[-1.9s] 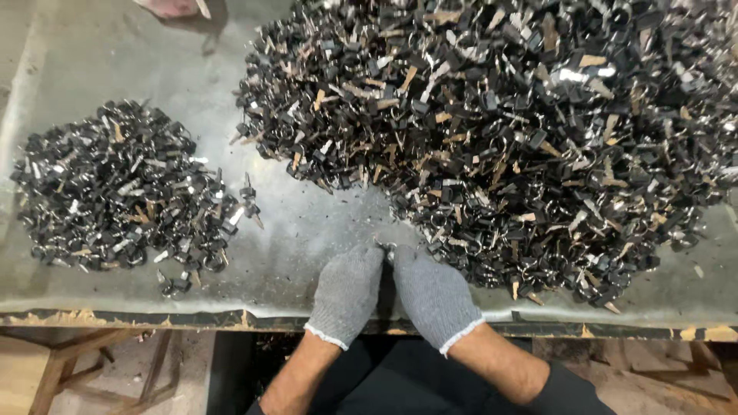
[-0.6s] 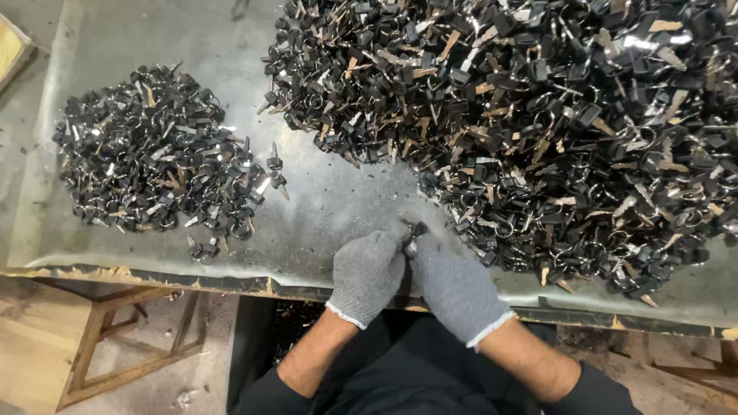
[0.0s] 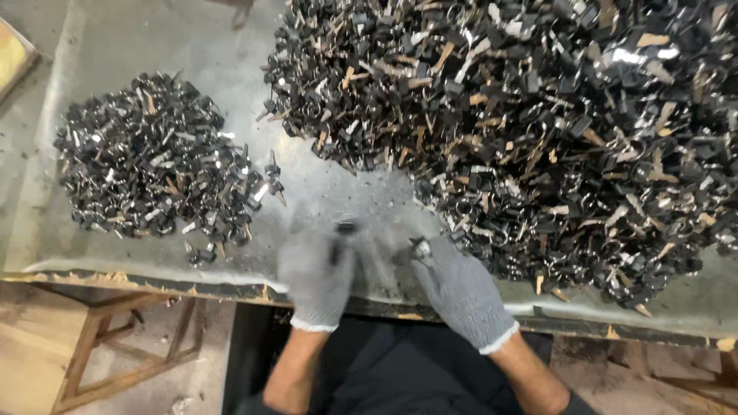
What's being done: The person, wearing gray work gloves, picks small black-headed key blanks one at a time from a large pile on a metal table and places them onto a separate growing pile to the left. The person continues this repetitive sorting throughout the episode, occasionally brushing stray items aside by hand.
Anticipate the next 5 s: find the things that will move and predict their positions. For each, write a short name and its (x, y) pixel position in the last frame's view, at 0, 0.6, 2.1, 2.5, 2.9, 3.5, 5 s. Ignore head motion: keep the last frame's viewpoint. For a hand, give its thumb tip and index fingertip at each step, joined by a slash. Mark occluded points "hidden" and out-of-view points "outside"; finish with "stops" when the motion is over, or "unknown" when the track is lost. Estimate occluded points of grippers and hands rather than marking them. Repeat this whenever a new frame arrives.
small metal hand tool: (421, 247) (408, 266) hidden hidden (417, 250) (420, 241) (419, 257)
black-headed keys on ring: hidden hidden (400, 227) (400, 232) (411, 239) (407, 235) (411, 248)
left hand: (351, 241)/(345, 244) (406, 215)/(407, 203) (392, 253)/(396, 241) (396, 251)/(394, 247) (396, 260)/(398, 238) (391, 264)/(398, 239) (395, 262)/(389, 255)
right hand: (416, 264)/(428, 249) (411, 283)/(423, 259) (417, 255)/(413, 235) (428, 264)/(429, 244) (421, 262)/(430, 249) (421, 261)/(428, 251) (425, 279)/(426, 244)

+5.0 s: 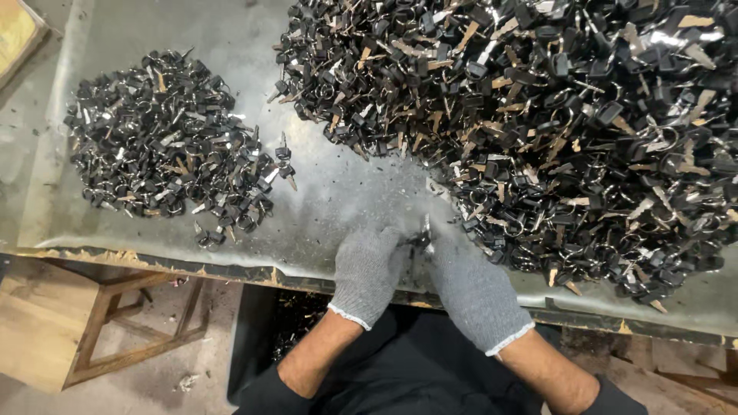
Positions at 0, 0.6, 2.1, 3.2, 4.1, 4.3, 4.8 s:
black-headed keys on ring: (421, 237) (421, 233) (420, 223) (418, 212) (421, 223) (422, 224) hidden
left hand: (404, 250)/(398, 243) (402, 251)/(409, 236) (402, 240)/(406, 230) (397, 243)/(411, 224) (404, 252)/(400, 250) (406, 247)/(400, 245) (341, 187)/(327, 171)
right hand: (434, 269)/(436, 234) (431, 253)/(441, 241) (421, 255)/(431, 240) (429, 255)/(432, 233) (424, 254)/(436, 222) (437, 255)/(445, 223) (423, 263)/(440, 245)

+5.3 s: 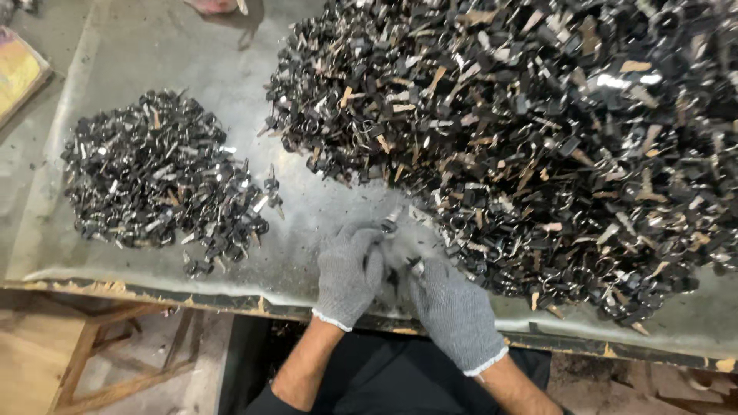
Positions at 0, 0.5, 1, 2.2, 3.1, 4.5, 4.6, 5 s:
black-headed keys on ring: (387, 226) (400, 255) (400, 252) (398, 246) (408, 265) (409, 252) (402, 255) (400, 253)
left hand: (379, 248)/(380, 236) (396, 272)/(387, 247) (393, 272)/(394, 260) (391, 274)/(405, 256) (404, 299)/(392, 293) (397, 265)/(399, 246) (400, 267)/(391, 250) (397, 271)/(398, 261)
right hand: (417, 281)/(432, 272) (419, 288)/(430, 264) (413, 289)/(417, 250) (416, 280)/(418, 254) (415, 295)/(420, 246) (420, 283)/(423, 263) stops

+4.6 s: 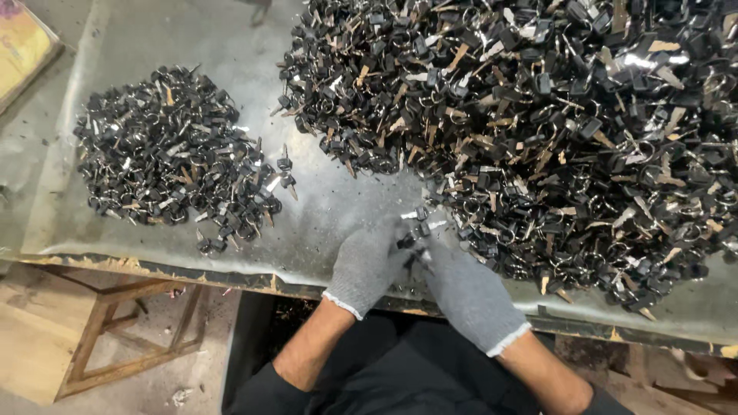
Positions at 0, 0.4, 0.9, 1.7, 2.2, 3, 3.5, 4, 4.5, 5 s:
black-headed keys on ring: (412, 237) (411, 235) (413, 231) (413, 227) (418, 243) (273, 208) stops
black-headed keys on ring: (421, 213) (421, 213) (421, 213) (421, 213) (421, 213) (415, 227) (412, 234) (420, 231) (418, 233) (407, 226)
left hand: (409, 250)/(400, 233) (406, 253)/(407, 244) (404, 249)/(405, 236) (400, 257)/(410, 238) (402, 267)/(397, 266) (416, 226)/(426, 197) (408, 254)/(408, 240) (404, 248)/(405, 246) (404, 249)/(401, 248) (401, 244)/(400, 217)
right hand: (429, 268)/(434, 245) (426, 255)/(432, 241) (428, 263)/(434, 243) (418, 258)/(423, 235) (428, 271)/(434, 252) (426, 269)/(438, 226) (427, 267)/(432, 237) (445, 266)/(443, 245) (443, 267)/(442, 252) (430, 264)/(436, 242)

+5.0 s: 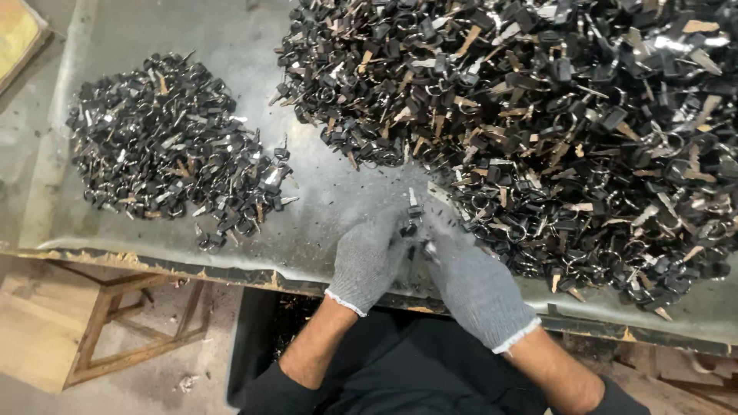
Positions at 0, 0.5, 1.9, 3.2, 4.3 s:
small metal hand tool: (429, 247) (427, 231) hidden (421, 245) hidden
black-headed keys on ring: (412, 221) (417, 221) (428, 227) (411, 236) (418, 216)
left hand: (405, 239)/(404, 212) (405, 245)/(405, 225) (408, 251)/(399, 248) (406, 249)/(404, 238) (398, 245)/(409, 223)
right hand: (435, 259)/(442, 237) (431, 245)/(438, 237) (437, 265)/(447, 250) (429, 271)/(432, 237) (428, 255)/(433, 235)

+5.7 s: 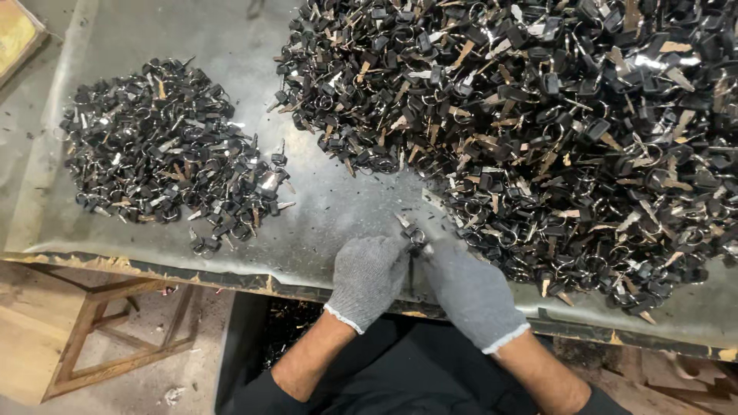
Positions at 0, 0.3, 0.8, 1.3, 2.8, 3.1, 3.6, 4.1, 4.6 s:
small metal hand tool: (426, 250) (423, 251) (419, 248) (444, 273) (414, 250) (420, 245) stops
black-headed keys on ring: hidden hidden hidden (419, 261) (408, 232) (411, 226) (410, 234) (408, 227) (425, 230)
left hand: (403, 258)/(406, 246) (322, 215)/(320, 206) (347, 168)/(352, 152) (418, 260)/(423, 247) (401, 253)/(399, 249) (406, 249)/(407, 242) (407, 253)/(407, 244) (409, 249)/(411, 235) (403, 255)/(417, 231)
right hand: (430, 269)/(436, 246) (421, 264)/(429, 238) (423, 265)/(434, 245) (429, 275)/(446, 238) (429, 266)/(435, 237) (436, 256)/(436, 233) (425, 262)/(423, 222) (423, 251)/(424, 221) (419, 265)/(432, 251)

